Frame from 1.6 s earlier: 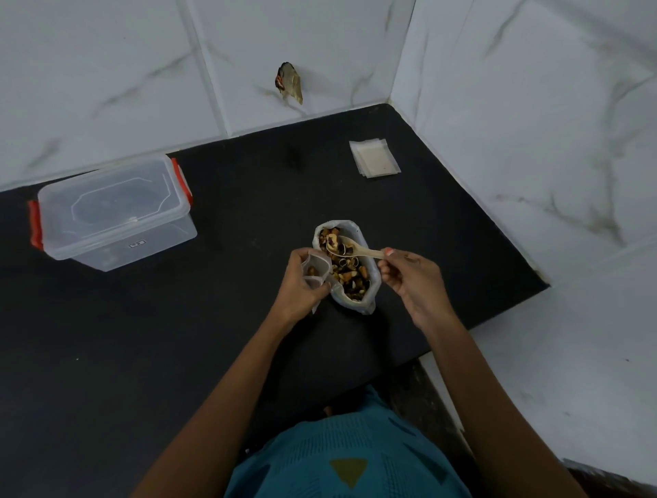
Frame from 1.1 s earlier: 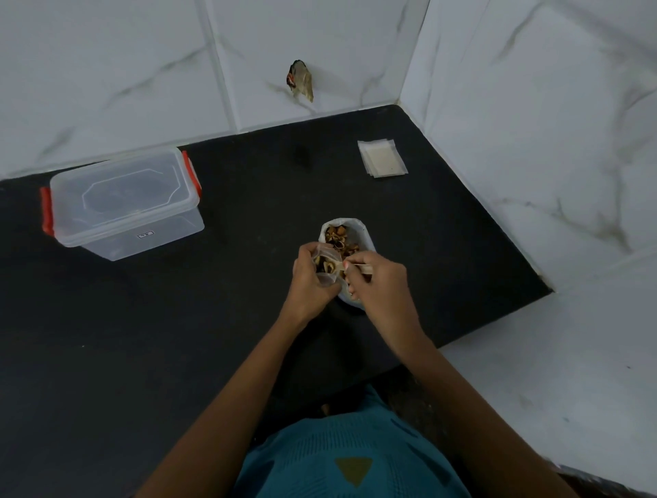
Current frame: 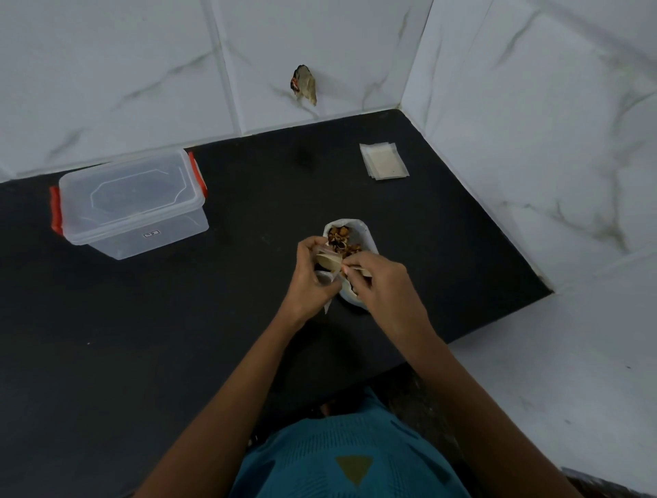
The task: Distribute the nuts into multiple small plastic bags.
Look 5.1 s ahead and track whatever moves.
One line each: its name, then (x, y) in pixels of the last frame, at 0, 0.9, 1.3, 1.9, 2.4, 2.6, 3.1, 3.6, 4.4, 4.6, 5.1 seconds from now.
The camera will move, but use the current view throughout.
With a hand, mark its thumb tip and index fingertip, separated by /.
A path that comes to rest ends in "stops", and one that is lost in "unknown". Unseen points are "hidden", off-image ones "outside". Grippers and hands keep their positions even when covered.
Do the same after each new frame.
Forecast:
small wooden spoon: (349, 267) (376, 270) (371, 269) (373, 274) stops
small clear zip bag: (327, 271) (322, 270) (326, 267) (329, 255) (332, 250) (328, 258) (324, 247) (320, 237) (325, 238) (323, 238) (319, 234)
left hand: (342, 279)/(327, 242) (340, 278)/(319, 237) (342, 277)/(324, 234) (342, 274)/(330, 229) (303, 242)/(311, 232) (309, 239)/(315, 228) (306, 214)/(292, 173) (303, 211)/(297, 182) (318, 212)/(323, 206) (318, 210)/(322, 203) (311, 204)/(314, 198)
right hand: (346, 267)/(341, 256) (380, 269)/(381, 269) (372, 266)/(370, 262) (348, 250)/(344, 245) (350, 240)/(338, 234) (326, 254)/(334, 244) (322, 229)/(319, 207) (327, 217)/(331, 217) (333, 202)/(331, 202) (334, 204)/(329, 206) (342, 204)/(340, 201)

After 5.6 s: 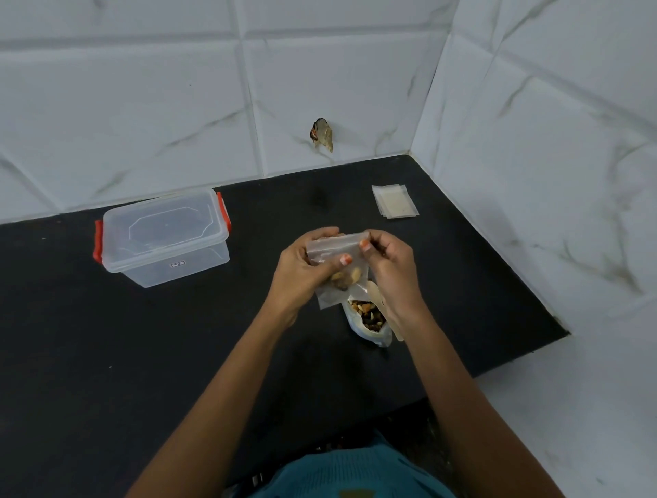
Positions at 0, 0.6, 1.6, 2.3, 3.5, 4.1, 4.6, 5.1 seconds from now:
small clear zip bag: (339, 269) (333, 266) (358, 265) (365, 272) (344, 261) (311, 232) (293, 218) (289, 223)
left hand: (348, 258)/(342, 231) (345, 241)/(345, 236) (347, 247)/(351, 236) (352, 249)/(358, 241) (321, 238)/(327, 235) (289, 216)/(279, 210) (293, 220)/(282, 203) (292, 234)/(277, 208)
right hand: (360, 242)/(351, 237) (353, 242)/(348, 236) (368, 243)/(363, 235) (358, 247)/(358, 245) (350, 240)/(350, 236) (323, 221)/(320, 207) (303, 212)/(303, 205) (296, 238)/(297, 212)

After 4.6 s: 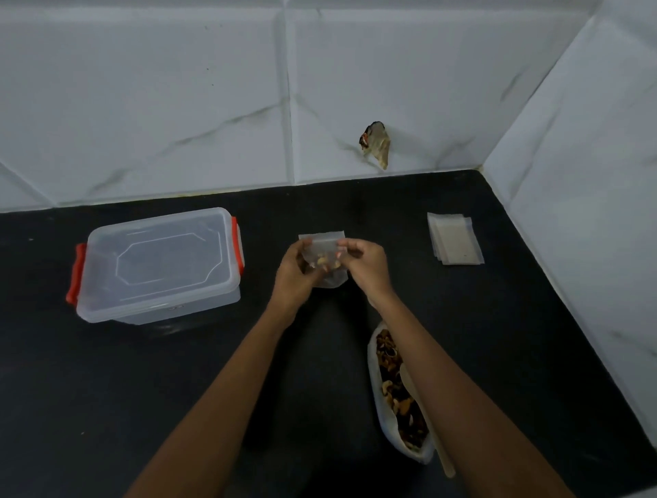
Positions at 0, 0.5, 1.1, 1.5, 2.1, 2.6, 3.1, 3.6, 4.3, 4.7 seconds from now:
small clear zip bag: hidden hidden hidden (452, 237) (460, 237) (459, 260) (381, 365) (348, 398) (350, 420) (348, 427)
left hand: (324, 265)/(313, 237) (319, 275)/(306, 235) (389, 250)/(395, 238) (445, 244)/(437, 237) (450, 240)/(444, 239) (443, 261)/(441, 263) (363, 356)/(364, 349) (337, 383)/(330, 373) (345, 410)/(354, 414) (334, 418)/(334, 427)
right hand: (338, 252)/(338, 240) (324, 277)/(330, 239) (421, 242)/(421, 232) (470, 243)/(479, 236) (477, 243)/(480, 233) (473, 259)/(473, 254) (397, 339)/(392, 320) (368, 385)/(362, 378) (347, 414)/(347, 401) (370, 407)/(367, 410)

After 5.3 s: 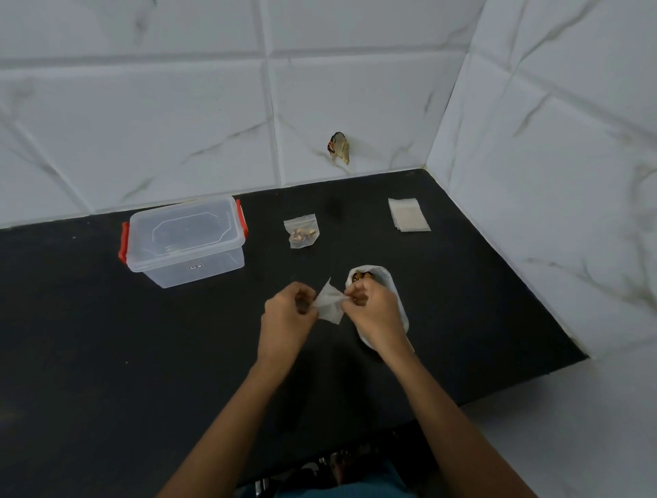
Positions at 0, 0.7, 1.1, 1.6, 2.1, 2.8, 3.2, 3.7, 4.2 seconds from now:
small clear zip bag: (328, 303) (323, 299) (330, 295) (331, 304) (340, 305) (337, 300) (337, 297) (336, 308) (347, 316)
left hand: (314, 305)/(315, 288) (342, 325)/(320, 257) (325, 327)/(303, 268) (348, 321)/(335, 273) (364, 337)/(336, 267) (366, 315)/(343, 267) (363, 316)/(345, 273) (360, 321)/(346, 281) (372, 328)/(354, 294)
right hand: (343, 297)/(341, 287) (332, 288)/(333, 285) (349, 281)/(348, 279) (334, 286)/(335, 274) (341, 280)/(338, 276) (341, 295)/(340, 276) (348, 288)/(348, 278) (396, 326)/(398, 319) (408, 316)/(407, 308)

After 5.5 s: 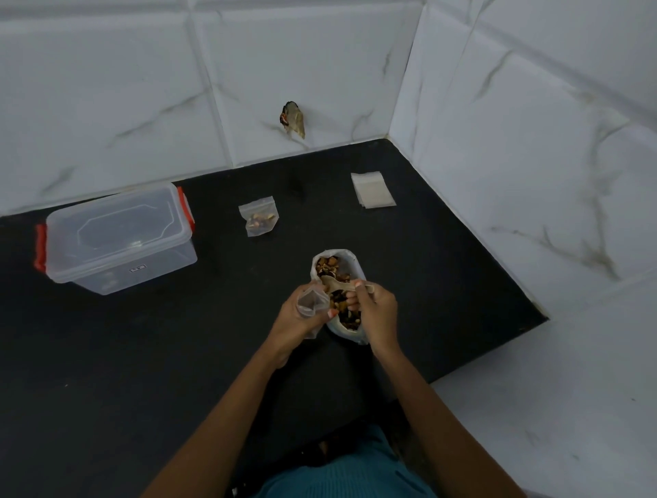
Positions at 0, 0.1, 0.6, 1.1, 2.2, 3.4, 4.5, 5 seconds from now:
small wooden spoon: (349, 287) (352, 287) (357, 288) (361, 278) (326, 298) (376, 304) (367, 303) (370, 301)
small clear zip bag: (312, 307) (312, 306) (309, 306) (305, 296) (306, 291) (313, 310) stops
left hand: (336, 312)/(329, 287) (335, 312)/(327, 286) (334, 313)/(324, 285) (333, 310)/(311, 275) (338, 299)/(315, 265) (336, 320)/(317, 290) stops
right hand: (359, 281)/(350, 286) (367, 282)/(355, 287) (379, 284)/(369, 287) (387, 273)/(373, 276) (329, 307)/(322, 295) (378, 307)/(373, 299) (388, 299)/(375, 303) (392, 299)/(379, 302)

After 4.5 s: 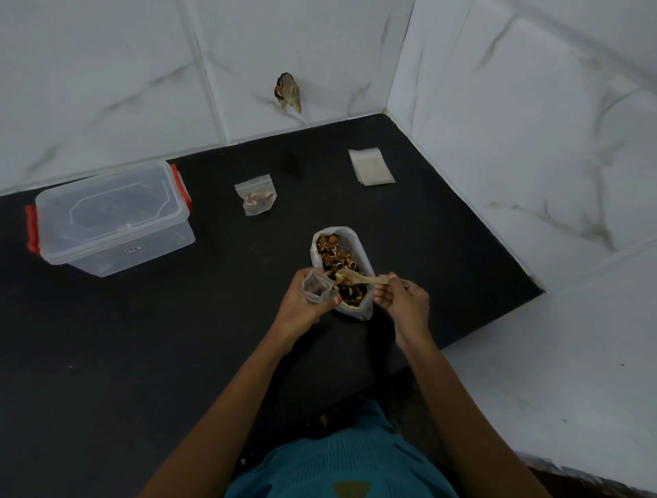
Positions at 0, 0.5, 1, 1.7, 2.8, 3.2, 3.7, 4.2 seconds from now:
small wooden spoon: (370, 279) (372, 277) (370, 259) (348, 264) (348, 266) (355, 265) (345, 267) (347, 267)
small clear zip bag: (318, 289) (316, 289) (317, 271) (324, 262) (321, 264) (323, 260) stops
left hand: (339, 296)/(323, 270) (340, 296)/(323, 269) (341, 283)/(318, 252) (349, 269)/(323, 242) (347, 268)/(322, 240) (348, 266)/(325, 239) (346, 264)/(324, 238) (340, 266)/(323, 236)
right hand: (390, 275)/(377, 279) (394, 274)/(381, 277) (401, 255)/(388, 256) (350, 271)/(344, 262) (362, 280)/(349, 267) (366, 276)/(357, 258) (361, 283)/(347, 267) (365, 282)/(355, 262)

